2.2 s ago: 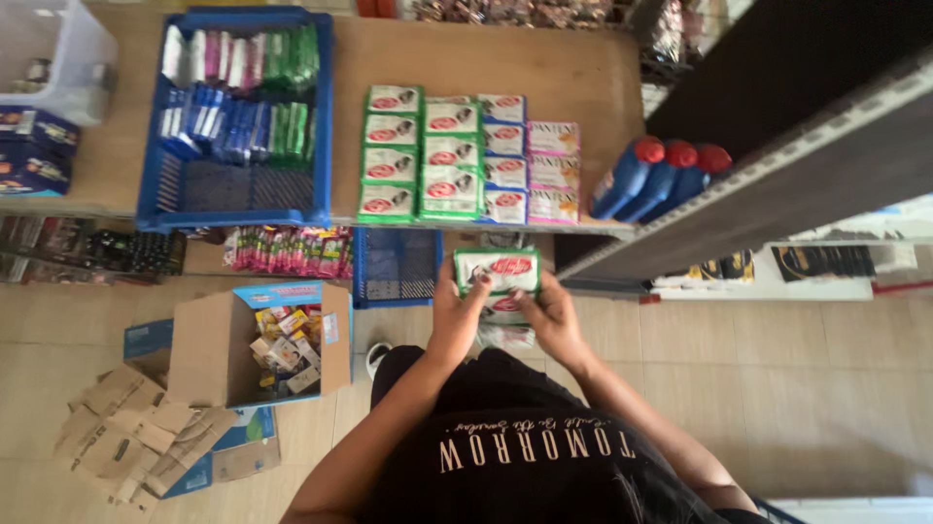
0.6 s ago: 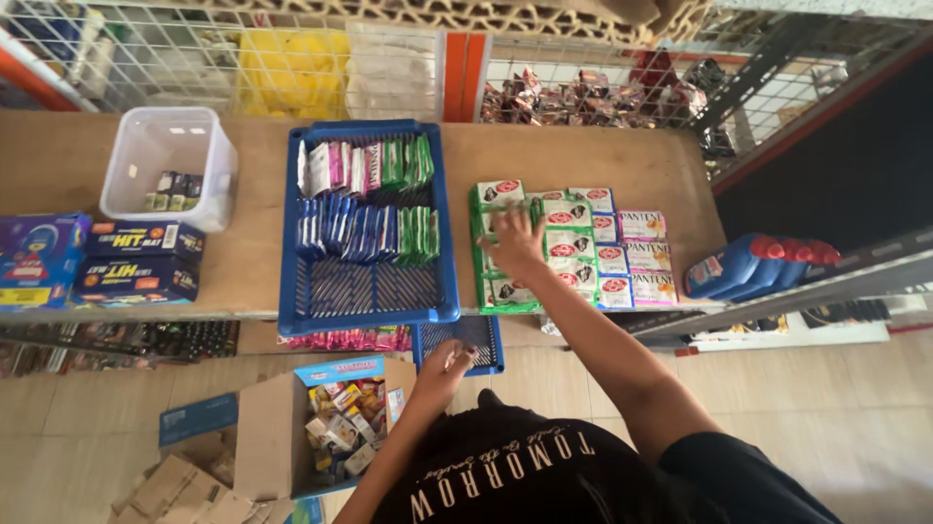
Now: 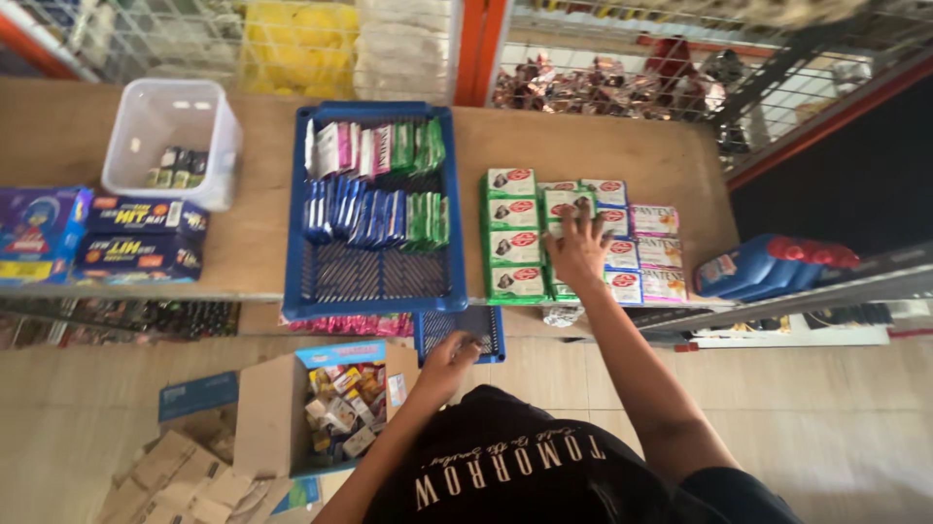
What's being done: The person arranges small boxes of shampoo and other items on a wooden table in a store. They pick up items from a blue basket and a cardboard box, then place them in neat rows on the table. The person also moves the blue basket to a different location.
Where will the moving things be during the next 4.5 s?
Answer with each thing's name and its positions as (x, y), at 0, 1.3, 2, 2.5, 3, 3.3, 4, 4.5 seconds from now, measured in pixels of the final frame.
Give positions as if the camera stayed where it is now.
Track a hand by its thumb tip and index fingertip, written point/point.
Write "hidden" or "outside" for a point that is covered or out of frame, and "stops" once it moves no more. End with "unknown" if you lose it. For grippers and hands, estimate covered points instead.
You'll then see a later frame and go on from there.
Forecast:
green Lifebuoy sachet strip: (426, 218) (426, 218) (430, 218) (434, 217) (469, 295) (524, 330) (739, 403) (779, 416)
left hand: (476, 349)/(478, 343) (433, 240)/(431, 171) (426, 257)/(438, 183) (427, 242)/(414, 191) (475, 310)/(443, 247) (507, 329)/(499, 283) (668, 445)/(668, 409) (712, 444)/(709, 432)
right hand: (546, 237)/(567, 205) (527, 335)/(546, 296) (522, 341)/(537, 300) (546, 344)/(562, 303) (509, 354)/(540, 277) (545, 377)/(560, 296) (823, 377)/(829, 337) (870, 379)/(916, 348)

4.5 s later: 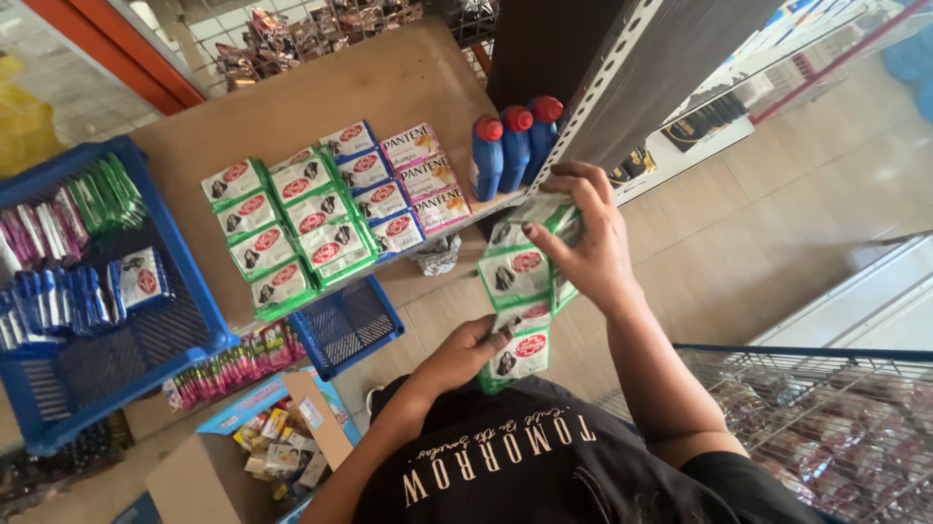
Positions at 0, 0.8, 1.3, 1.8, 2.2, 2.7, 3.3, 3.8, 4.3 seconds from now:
green Lifebuoy sachet strip: (522, 291) (532, 298) (543, 291) (570, 270) (603, 259) (498, 342) (488, 339) (336, 169) (347, 206)
left hand: (509, 338)/(515, 325) (518, 309)/(510, 299) (538, 325)/(490, 273) (532, 325)/(529, 315) (535, 334)/(533, 328) (499, 315)/(495, 324) (485, 336)/(477, 336) (362, 371)/(363, 361) (344, 352)/(346, 343)
right hand: (525, 232)/(548, 183) (546, 291)/(543, 282) (567, 262)/(570, 263) (620, 217)/(623, 216) (678, 173)/(685, 153) (532, 323)/(524, 265) (493, 350)/(476, 326) (384, 183)/(363, 153) (369, 250)/(343, 222)

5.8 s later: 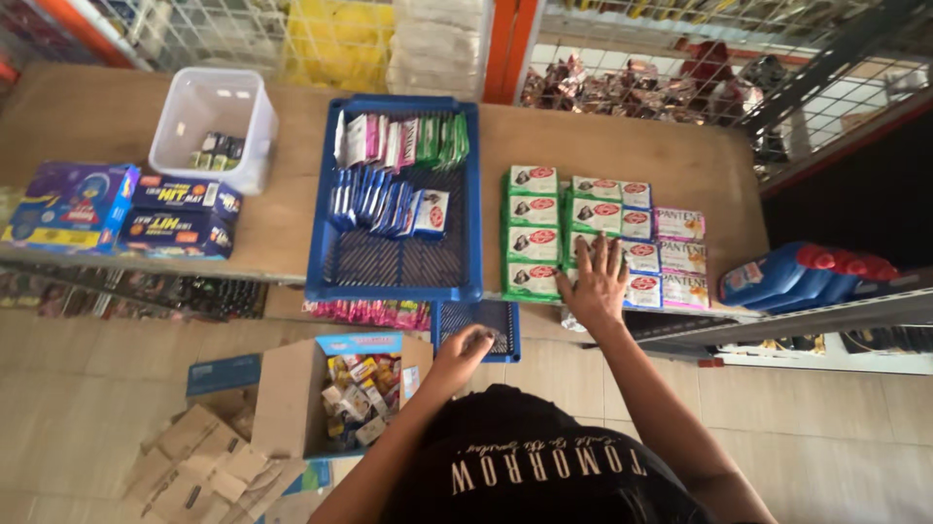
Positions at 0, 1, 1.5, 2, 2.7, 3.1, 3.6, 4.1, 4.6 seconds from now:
large blue plastic basket: (397, 201) (395, 193) (360, 207) (342, 215) stops
blue Lifebuoy sachet strip: (430, 211) (430, 211) (430, 211) (430, 211) (395, 229) (546, 322) (648, 400) (728, 432) (762, 464)
left hand: (490, 339)/(493, 336) (439, 298)/(410, 257) (361, 317)/(350, 297) (375, 267)/(371, 225) (395, 238)/(385, 221) (536, 355)/(530, 311) (645, 420)/(619, 365) (684, 430)/(652, 382) (748, 479)/(731, 442)
right hand: (556, 274)/(582, 238) (458, 314)/(466, 262) (406, 340)/(415, 277) (466, 345)/(471, 295) (522, 361)/(533, 320) (568, 329)/(556, 297) (673, 396)/(661, 372) (791, 443)/(779, 410) (793, 480)/(777, 450)

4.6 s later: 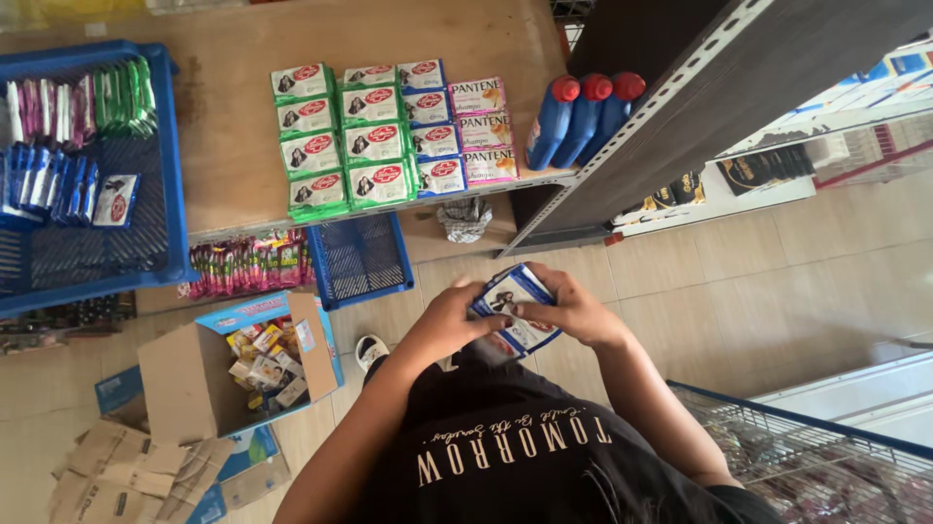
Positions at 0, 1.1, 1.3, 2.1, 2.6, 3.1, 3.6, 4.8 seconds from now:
blue Lifebuoy sachet strip: (516, 309) (519, 288) (511, 287) (457, 144) (447, 139) (447, 141) (444, 136) (452, 141)
left hand: (503, 326)/(493, 298) (497, 290)/(498, 277) (490, 278)/(482, 277) (387, 339)/(383, 325) (378, 356)/(377, 345) (384, 357)/(384, 345) (385, 351)/(382, 341) (132, 237)/(89, 219)
right hand: (520, 312)/(510, 290) (534, 283)/(533, 243) (525, 293)/(537, 238) (468, 121)/(467, 115) (432, 135)/(451, 103) (420, 135)/(444, 108) (424, 148)/(428, 123) (291, 273)/(278, 233)

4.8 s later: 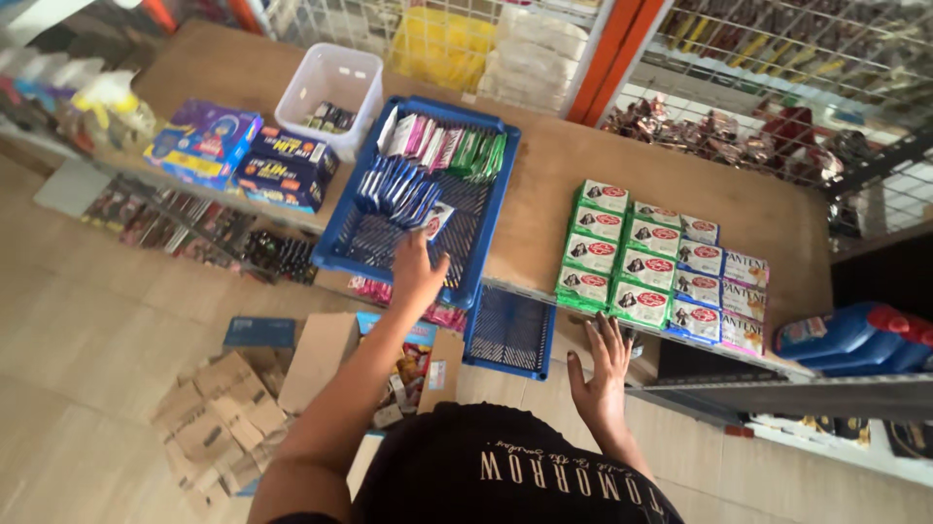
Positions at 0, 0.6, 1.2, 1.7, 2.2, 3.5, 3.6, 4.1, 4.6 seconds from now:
blue Lifebuoy sachet strip: (414, 201) (415, 187) (533, 287) (566, 344) (603, 383) (817, 437) (835, 430) (804, 405) (789, 406)
left hand: (447, 254)/(428, 227) (419, 199)/(415, 193) (502, 291)/(507, 278) (536, 350)/(530, 315) (573, 397)/(572, 362) (791, 456)/(788, 434) (785, 452)/(782, 434) (791, 422)/(784, 403) (788, 406)/(778, 384)
right hand: (572, 356)/(588, 321) (569, 362)/(587, 330) (562, 345)/(581, 307) (585, 358)/(583, 346) (631, 392)/(623, 381) (873, 441)/(863, 425) (909, 423)/(901, 411) (850, 441)/(867, 384) (829, 394)/(821, 367)

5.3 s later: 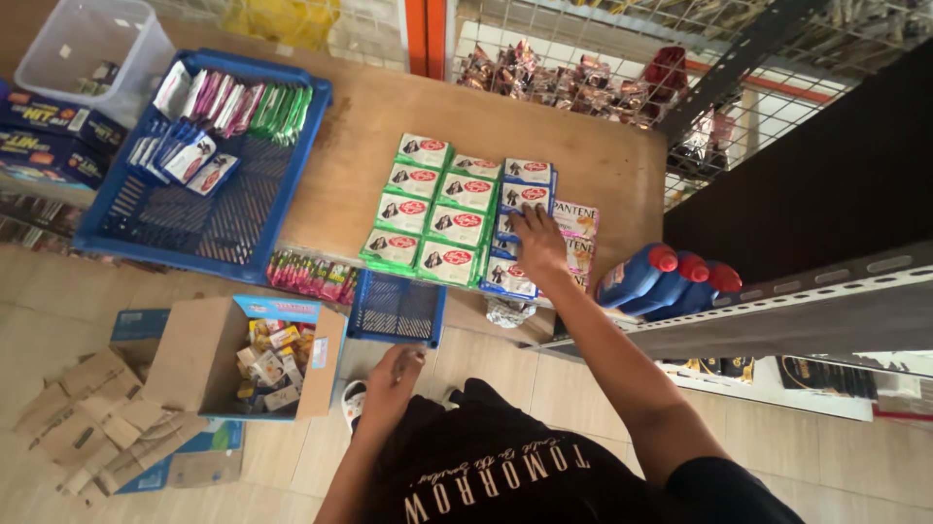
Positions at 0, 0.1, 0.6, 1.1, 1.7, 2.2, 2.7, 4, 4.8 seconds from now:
blue Lifebuoy sachet strip: (188, 156) (188, 156) (188, 156) (188, 156) (188, 156) (177, 155) (168, 142) (386, 386) (345, 378)
left hand: (418, 362)/(421, 350) (420, 361)/(424, 348) (429, 347)/(433, 337) (350, 327)/(351, 318) (179, 267)/(170, 242) (186, 178)/(160, 150) (166, 155)/(138, 144) (320, 398)/(340, 387) (321, 391)/(339, 376)
right hand: (522, 248)/(514, 217) (519, 246)/(511, 215) (495, 255)/(509, 219) (408, 305)/(412, 260) (306, 314)/(308, 269) (313, 332)/(328, 289) (317, 340)/(337, 299) (428, 374)/(433, 352) (315, 398)/(333, 369)

